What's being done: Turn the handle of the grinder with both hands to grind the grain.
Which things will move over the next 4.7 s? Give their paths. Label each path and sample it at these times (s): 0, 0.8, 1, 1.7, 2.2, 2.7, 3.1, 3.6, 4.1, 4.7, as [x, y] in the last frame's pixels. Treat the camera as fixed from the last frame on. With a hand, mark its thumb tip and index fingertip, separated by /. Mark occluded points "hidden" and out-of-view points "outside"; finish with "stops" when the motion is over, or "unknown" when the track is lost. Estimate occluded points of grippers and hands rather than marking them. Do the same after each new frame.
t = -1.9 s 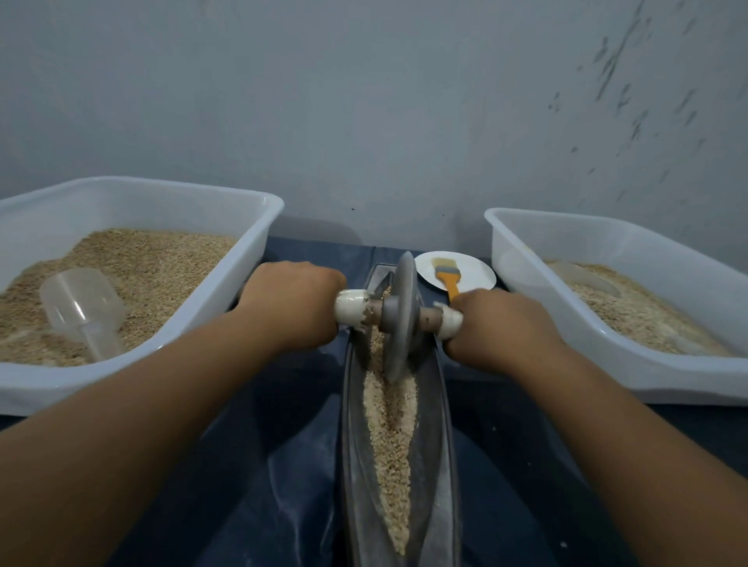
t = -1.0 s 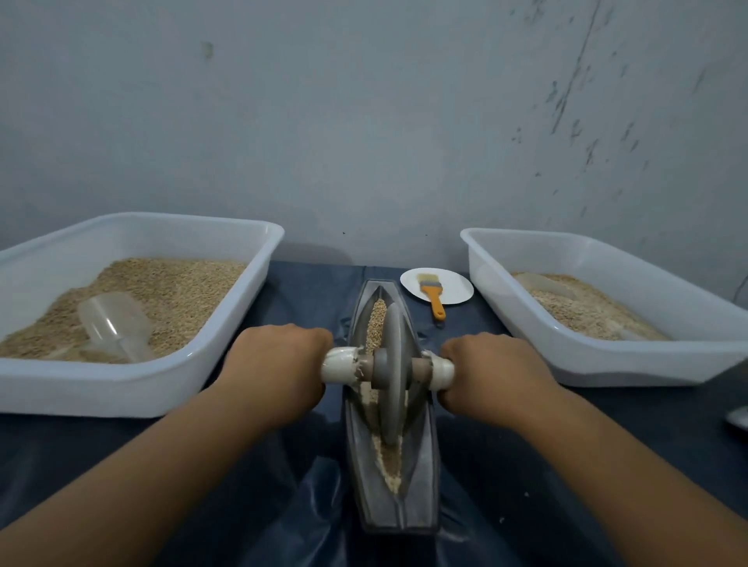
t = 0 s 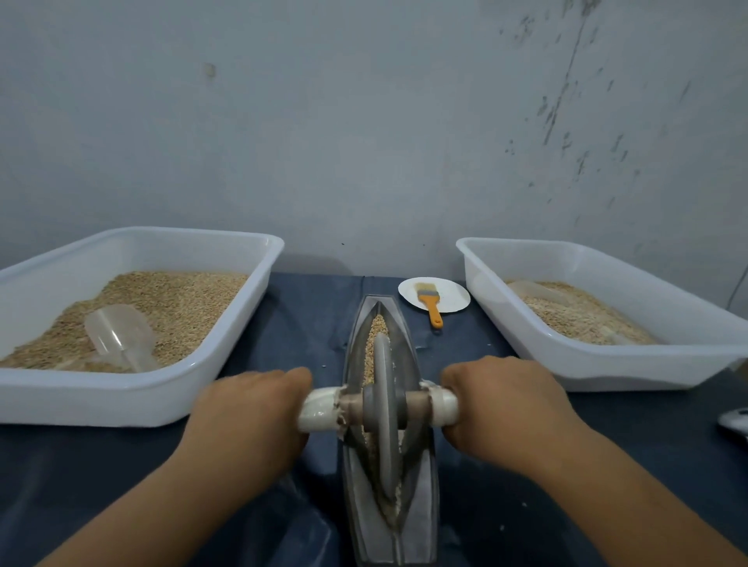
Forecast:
metal grinding wheel with white handles: [385, 408] [391, 378] [392, 412] [393, 382] [387, 384] [386, 390] [390, 415] stops
left hand: [293, 442]/[289, 420] [319, 367]/[313, 365] [288, 431]/[287, 417] [305, 393]/[301, 389] [300, 401]/[293, 393] [297, 414]/[290, 401] [287, 441]/[278, 430] [285, 452]/[277, 435] [291, 438]/[286, 425] [290, 437]/[279, 431]
right hand: [447, 410]/[459, 402] [433, 386]/[444, 380] [457, 432]/[466, 419] [443, 392]/[454, 385] [442, 391]/[446, 379] [448, 391]/[448, 382] [459, 423]/[461, 410] [454, 422]/[453, 405] [451, 433]/[452, 402] [454, 430]/[451, 398]

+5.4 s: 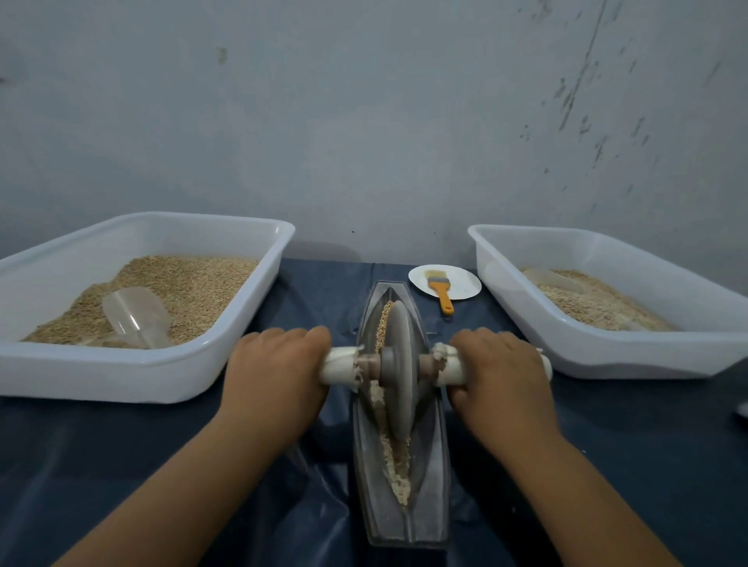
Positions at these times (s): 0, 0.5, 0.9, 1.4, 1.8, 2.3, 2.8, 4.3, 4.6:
metal grinding wheel with white handles: [400, 367] [398, 379] [394, 397] [398, 392] [393, 358] [403, 360] [405, 365] [392, 376] [390, 381]
left hand: [314, 382]/[307, 373] [301, 408]/[297, 392] [298, 421]/[285, 414] [297, 418]/[292, 404] [322, 364]/[311, 354] [327, 355]/[320, 348] [322, 364]/[316, 359] [304, 400]/[302, 384] [300, 407]/[300, 388]
right hand: [452, 382]/[451, 361] [461, 405]/[455, 374] [466, 419]/[460, 368] [459, 416]/[457, 373] [447, 370]/[441, 347] [457, 381]/[447, 352] [460, 392]/[451, 360] [463, 417]/[450, 357] [460, 412]/[451, 362]

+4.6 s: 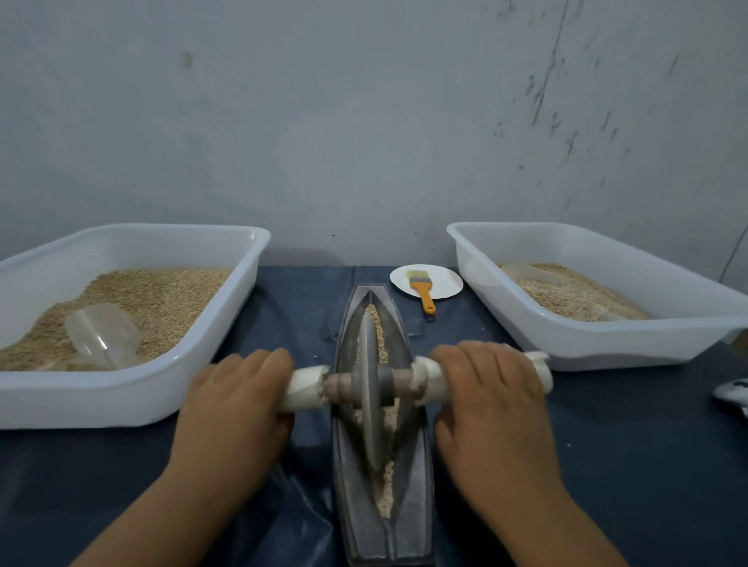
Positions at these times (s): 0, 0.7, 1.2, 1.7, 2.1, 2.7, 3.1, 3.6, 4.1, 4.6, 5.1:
metal grinding wheel with white handles: [370, 387] [380, 396] [379, 388] [372, 349] [385, 362] [388, 320] [387, 326] [380, 318] [386, 333] [386, 356] [390, 361]
left hand: [279, 420]/[277, 400] [278, 418]/[272, 405] [278, 406]/[276, 394] [303, 355]/[298, 350] [308, 360]/[304, 352] [332, 319]/[323, 306] [326, 323]/[324, 313] [328, 326]/[325, 313] [327, 329]/[326, 321] [327, 355]/[321, 346] [319, 360]/[326, 341]
right hand: [444, 414]/[432, 363] [460, 412]/[435, 367] [452, 414]/[433, 380] [430, 344]/[427, 337] [434, 374]/[450, 365] [431, 339]/[446, 336] [435, 351]/[447, 345] [425, 334]/[438, 332] [433, 364]/[437, 353] [440, 395]/[446, 381] [442, 388]/[451, 379]

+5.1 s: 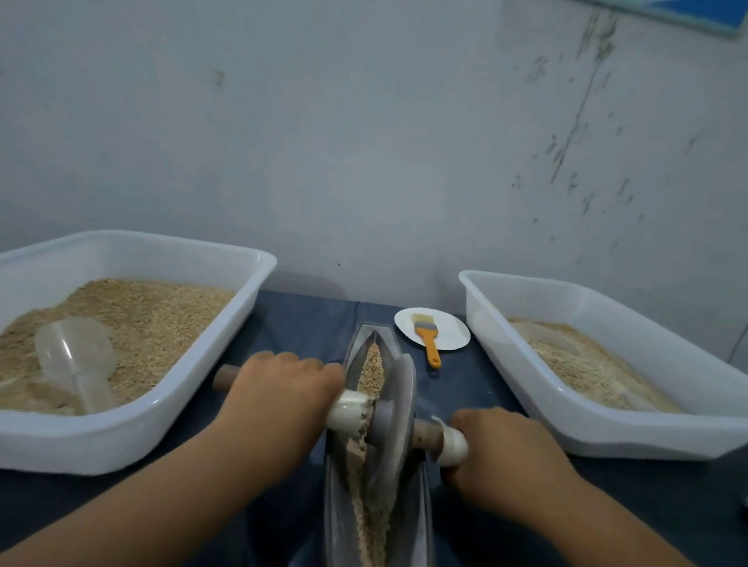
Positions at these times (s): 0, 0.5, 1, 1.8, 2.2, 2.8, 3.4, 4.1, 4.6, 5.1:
metal grinding wheel with white handles: [392, 426] [389, 368] [388, 360] [392, 370] [388, 389] [390, 416] [387, 370] [385, 380] [382, 355] [384, 373]
left hand: [311, 415]/[324, 397] [331, 360]/[331, 340] [332, 361]/[330, 342] [328, 363]/[329, 353] [321, 386]/[324, 375] [317, 405]/[319, 393] [329, 365]/[329, 355] [320, 381]/[325, 369] [331, 373]/[332, 355] [325, 380]/[330, 365]
right hand: [446, 463]/[457, 453] [431, 394]/[443, 393] [427, 384]/[443, 384] [434, 400]/[448, 405] [435, 420]/[447, 418] [437, 454]/[445, 446] [421, 388]/[435, 392] [432, 412]/[442, 405] [421, 388]/[432, 380] [428, 412]/[434, 403]

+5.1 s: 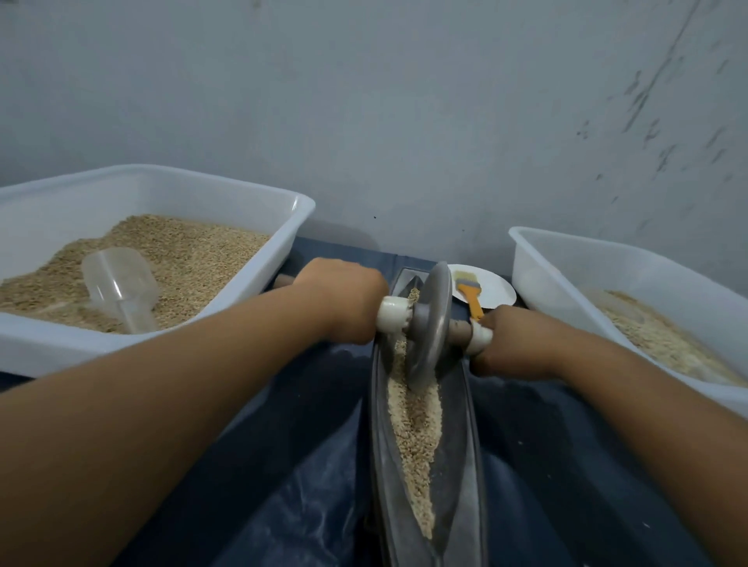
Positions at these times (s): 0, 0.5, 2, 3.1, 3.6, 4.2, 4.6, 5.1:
metal grinding wheel with white handles: [429, 324] [423, 331] [424, 324] [414, 335] [420, 357] [434, 366] [421, 369] [426, 375]
left hand: [367, 326]/[372, 311] [359, 335]/[366, 321] [364, 322]/[355, 308] [343, 333]/[340, 324] [341, 349]/[337, 342] [363, 337]/[365, 329] [346, 361]/[342, 350] [337, 374]/[335, 362]
right hand: [474, 368]/[481, 359] [470, 368]/[483, 361] [477, 349]/[494, 350] [476, 363]/[488, 356] [483, 392]/[496, 383] [482, 405]/[499, 402] [485, 393]/[510, 392] [481, 396]/[509, 396]

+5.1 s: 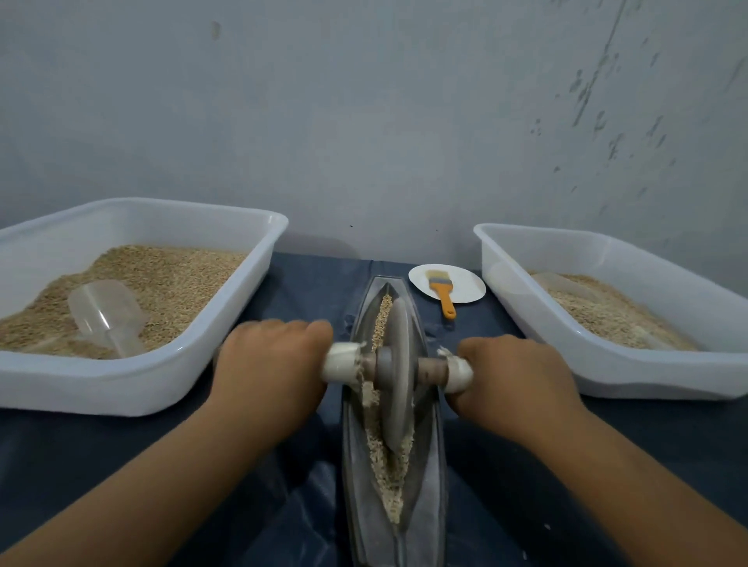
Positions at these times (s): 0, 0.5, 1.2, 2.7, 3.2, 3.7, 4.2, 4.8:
metal grinding wheel with white handles: [396, 369] [391, 364] [402, 374] [397, 392] [398, 390] [387, 381] [389, 369] [388, 352]
left hand: [316, 377]/[311, 366] [308, 381]/[303, 370] [316, 375]/[317, 367] [293, 405]/[293, 398] [296, 396]/[296, 392] [300, 398]/[293, 393] [315, 375]/[304, 368] [322, 346]/[315, 342]
right hand: [448, 383]/[471, 380] [440, 372]/[461, 361] [453, 391]/[476, 387] [466, 424]/[473, 396] [470, 427]/[474, 394] [458, 416]/[460, 375] [459, 392]/[457, 361] [447, 354]/[446, 339]

